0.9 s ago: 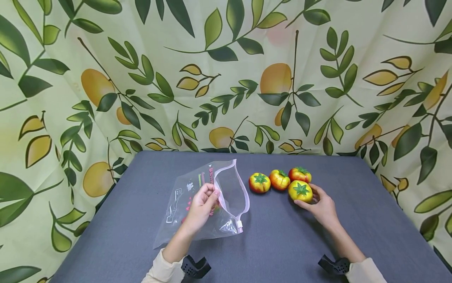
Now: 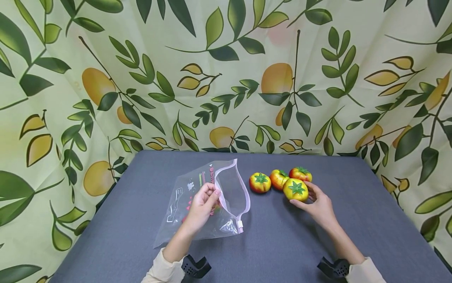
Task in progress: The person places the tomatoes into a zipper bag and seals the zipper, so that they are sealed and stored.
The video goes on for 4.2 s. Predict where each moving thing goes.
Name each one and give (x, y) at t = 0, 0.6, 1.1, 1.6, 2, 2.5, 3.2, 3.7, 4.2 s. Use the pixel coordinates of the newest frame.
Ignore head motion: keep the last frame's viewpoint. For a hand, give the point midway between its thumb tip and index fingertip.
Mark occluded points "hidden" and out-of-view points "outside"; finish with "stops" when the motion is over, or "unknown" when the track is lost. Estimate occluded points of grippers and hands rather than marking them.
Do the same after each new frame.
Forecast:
yellow-red tomato: (295, 190) (290, 191) (287, 192) (282, 194) (278, 196) (274, 197) (269, 198) (266, 198) (263, 197)
right hand: (302, 192) (296, 193) (292, 194) (287, 196) (283, 198) (279, 199) (274, 200) (271, 200) (268, 200)

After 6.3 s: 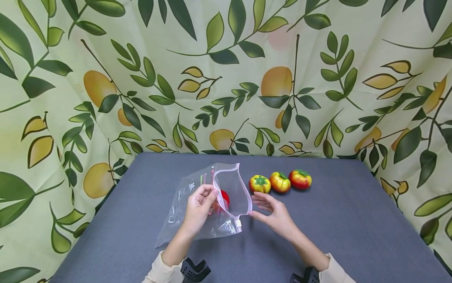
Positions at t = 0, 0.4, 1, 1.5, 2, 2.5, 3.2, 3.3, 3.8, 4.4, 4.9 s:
right hand: (253, 205) (257, 204) (266, 200) (274, 194) (283, 189) (289, 185) (297, 182) (298, 181) (304, 180) (310, 181) (314, 182)

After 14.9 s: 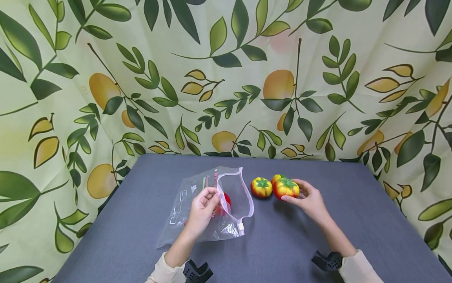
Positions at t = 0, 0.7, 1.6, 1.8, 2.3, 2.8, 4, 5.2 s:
red-yellow tomato: (286, 189) (281, 190) (274, 194) (273, 195) (271, 198) (266, 199) (258, 204) (227, 200)
right hand: (292, 189) (286, 191) (279, 194) (277, 194) (275, 196) (271, 198) (262, 202) (255, 204)

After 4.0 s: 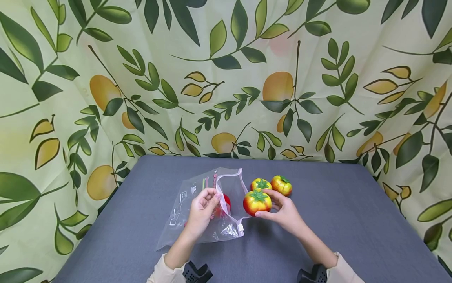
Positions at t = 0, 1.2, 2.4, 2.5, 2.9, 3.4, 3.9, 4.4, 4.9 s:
red-yellow tomato: (257, 204) (227, 200) stops
left hand: (222, 198) (217, 195) (211, 192) stops
right hand: (262, 203) (254, 204) (257, 203) (258, 203) (265, 199) (274, 193) (282, 189) (286, 188) (292, 187)

